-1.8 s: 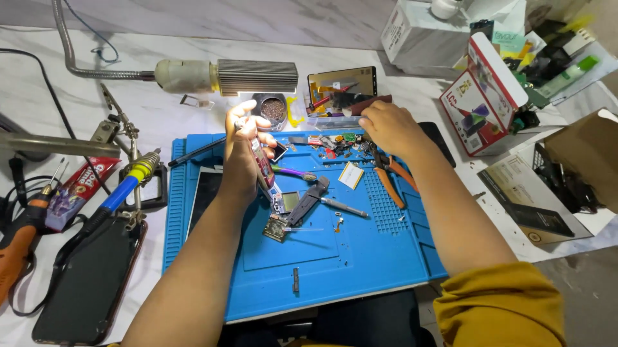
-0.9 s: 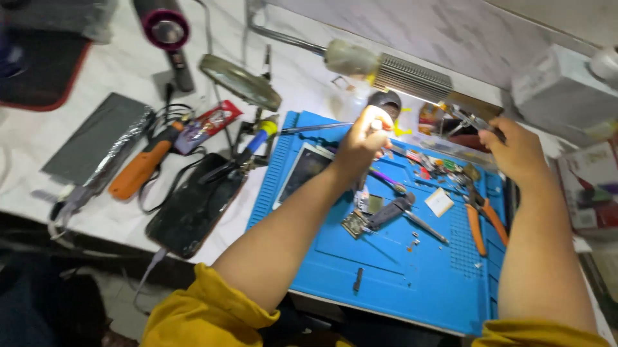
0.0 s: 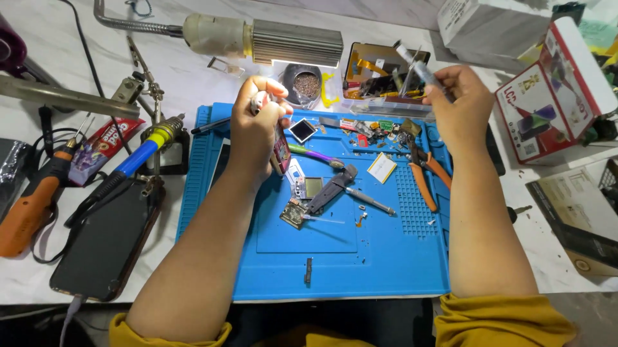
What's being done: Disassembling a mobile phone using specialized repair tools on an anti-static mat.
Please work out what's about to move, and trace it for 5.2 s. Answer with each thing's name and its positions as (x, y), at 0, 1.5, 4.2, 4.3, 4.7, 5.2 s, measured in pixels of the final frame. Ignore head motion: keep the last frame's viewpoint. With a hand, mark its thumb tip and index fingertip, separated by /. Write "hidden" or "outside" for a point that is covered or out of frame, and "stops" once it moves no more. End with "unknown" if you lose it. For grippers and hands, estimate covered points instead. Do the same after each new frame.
red mobile phone: (276, 140) (277, 146) (235, 189) (243, 166) (318, 96) (316, 126)
gray precision screwdriver: (425, 73) (454, 76) hidden hidden hidden hidden
silver precision screwdriver: hidden (418, 84) hidden hidden (408, 71) (408, 71)
left hand: (284, 113)/(284, 97) (271, 126)/(275, 121) (35, 265)/(45, 234) (286, 109)/(267, 139) (329, 50)/(338, 71) (308, 85)/(322, 94)
right hand: (429, 89)/(433, 81) (452, 85)/(456, 86) unknown

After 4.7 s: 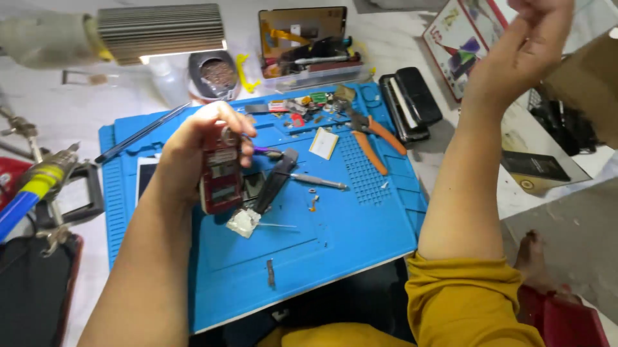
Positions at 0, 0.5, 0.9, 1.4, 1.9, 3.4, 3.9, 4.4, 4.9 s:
red mobile phone: (221, 169) (240, 181) (239, 178) (228, 177) (218, 183) (222, 182) (218, 183) (223, 182) (226, 184)
orange-handled cutting pliers: (371, 137) (371, 137) (385, 165) (359, 179) stops
left hand: (220, 116)/(238, 133) (217, 142)/(236, 147) (211, 135)/(237, 138) (195, 135)/(226, 132) (181, 135)/(211, 142) (202, 136)/(224, 141) stops
right hand: (530, 15)/(519, 4) (426, 90)/(415, 91) (377, 143)/(387, 149) (383, 151)/(383, 152) (281, 217)/(265, 212) (276, 217)/(266, 218) (272, 215)/(262, 215) (273, 206)/(286, 222) (274, 210)/(273, 201)

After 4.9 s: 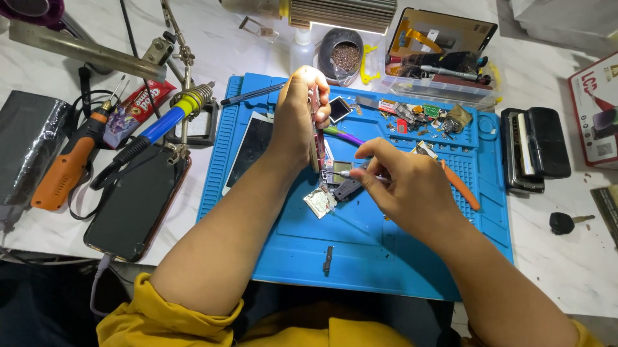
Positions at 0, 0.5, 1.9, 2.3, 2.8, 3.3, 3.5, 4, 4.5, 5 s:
gray precision screwdriver: (353, 174) (363, 179) (349, 185) (346, 186) (349, 184) (350, 181) (350, 181) (352, 177) (373, 179) (354, 176)
left hand: (313, 74)/(327, 85) (316, 79)/(328, 92) (319, 73)/(334, 95) (322, 76)/(336, 96) (330, 87)/(343, 101) (315, 81)/(324, 98) (327, 86)/(336, 106) (320, 81)/(332, 93) (306, 75)/(318, 88) (310, 78)/(322, 93)
right hand: (358, 171)/(359, 161) (349, 194)/(359, 136) (358, 195)/(347, 181) (354, 194)/(342, 184) (349, 183)/(342, 184) (362, 175)/(350, 188) (358, 178)/(354, 197) (351, 180)/(360, 189) (361, 180)/(355, 175) (347, 176)/(346, 184)

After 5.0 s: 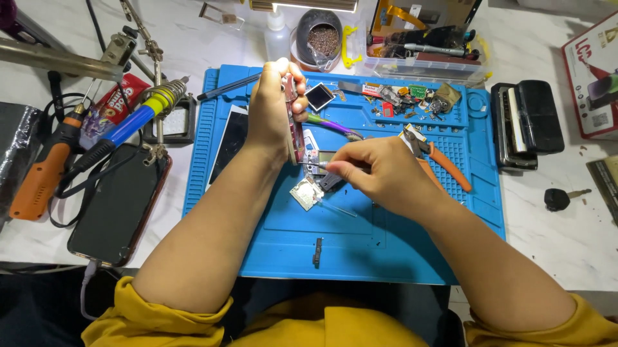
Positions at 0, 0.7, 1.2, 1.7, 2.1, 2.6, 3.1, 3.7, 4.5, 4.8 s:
red mobile phone: (293, 119) (296, 123) (301, 124) (301, 124) (302, 125) (301, 126) (304, 126) (301, 125) (296, 121) (295, 122)
gray precision screwdriver: (338, 166) (331, 167) (340, 169) (341, 171) (349, 168) (354, 167) (333, 181) (336, 179) (331, 165) (334, 169)
left hand: (283, 65)/(297, 80) (285, 59)/(302, 84) (294, 61)/(312, 85) (295, 60)/(305, 83) (295, 58)/(307, 85) (298, 56)/(316, 84) (298, 57)/(318, 87) (294, 58)/(313, 80) (288, 62)/(301, 83) (279, 57)/(298, 79)
right hand: (330, 166)/(330, 174) (340, 155)/(332, 174) (338, 170)/(341, 170) (340, 162)/(343, 159) (341, 173)/(347, 163) (355, 178)/(345, 160) (346, 192)/(330, 182) (344, 187)/(334, 177) (341, 156)/(338, 168) (335, 164)/(354, 190)

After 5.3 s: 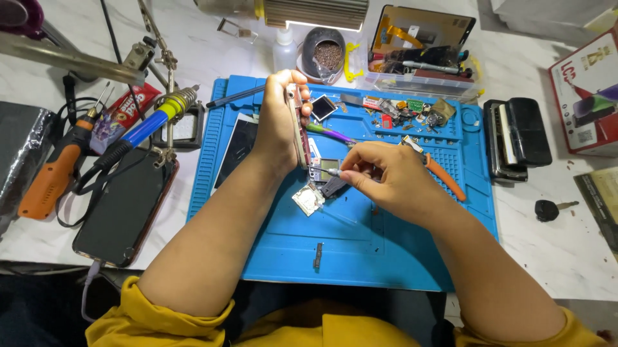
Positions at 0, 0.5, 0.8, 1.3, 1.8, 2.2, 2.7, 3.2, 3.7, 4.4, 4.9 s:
red mobile phone: (298, 125) (327, 121) (313, 114) stops
gray precision screwdriver: (344, 173) (360, 148) (364, 155) (351, 163) (351, 165) (341, 164) (348, 164) (340, 163) (343, 162) (350, 166) (365, 162)
left hand: (290, 72)/(305, 79) (337, 88)/(342, 76) (304, 69)/(337, 73) (307, 72)/(341, 77) (309, 72)/(338, 77) (308, 72)/(331, 72) (300, 75)/(320, 80) (306, 77)/(323, 82) (310, 77)/(324, 78) (312, 79)/(327, 78) (305, 72)/(328, 78)
right hand: (346, 172)/(343, 176) (361, 155)/(358, 139) (359, 159)/(350, 149) (352, 166)/(340, 156) (351, 167)/(340, 162) (347, 159)/(340, 181) (332, 166)/(340, 158) (341, 160)/(342, 164) (347, 155)/(347, 155) (345, 165)/(348, 133) (352, 167)/(351, 158)

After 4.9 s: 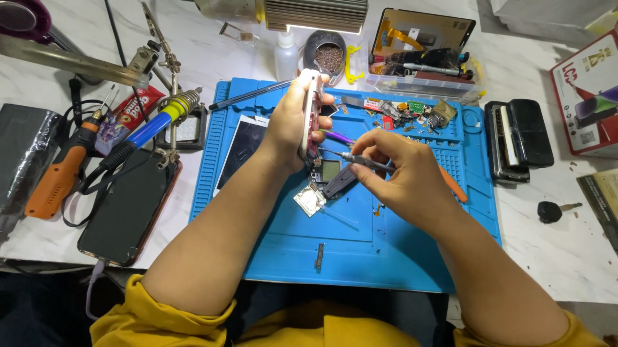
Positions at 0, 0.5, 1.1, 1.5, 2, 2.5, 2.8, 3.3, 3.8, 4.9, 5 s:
red mobile phone: (312, 118) (319, 118) (323, 123) (328, 130) (334, 135) (335, 135) (335, 128) stops
gray precision screwdriver: (365, 162) (359, 163) (365, 157) (380, 145) (368, 153) (366, 156) (369, 154) (371, 158) (375, 162) (371, 158) (369, 158)
left hand: (306, 74)/(329, 79) (312, 74)/(353, 82) (322, 77)/(360, 82) (328, 81)/(376, 94) (333, 89)/(386, 96) (337, 91)/(386, 95) (337, 91)/(370, 74) (331, 90)/(365, 69) (334, 86)/(381, 82) (331, 94)/(365, 71) (332, 92)/(368, 78)
right hand: (352, 168)/(351, 158) (354, 167)/(341, 153) (363, 160)/(352, 145) (375, 148)/(368, 132) (369, 157)/(360, 142) (367, 162)/(360, 147) (374, 149)/(359, 150) (370, 150)/(355, 151) (374, 156)/(362, 154) (372, 151)/(353, 151) (370, 150)/(353, 149)

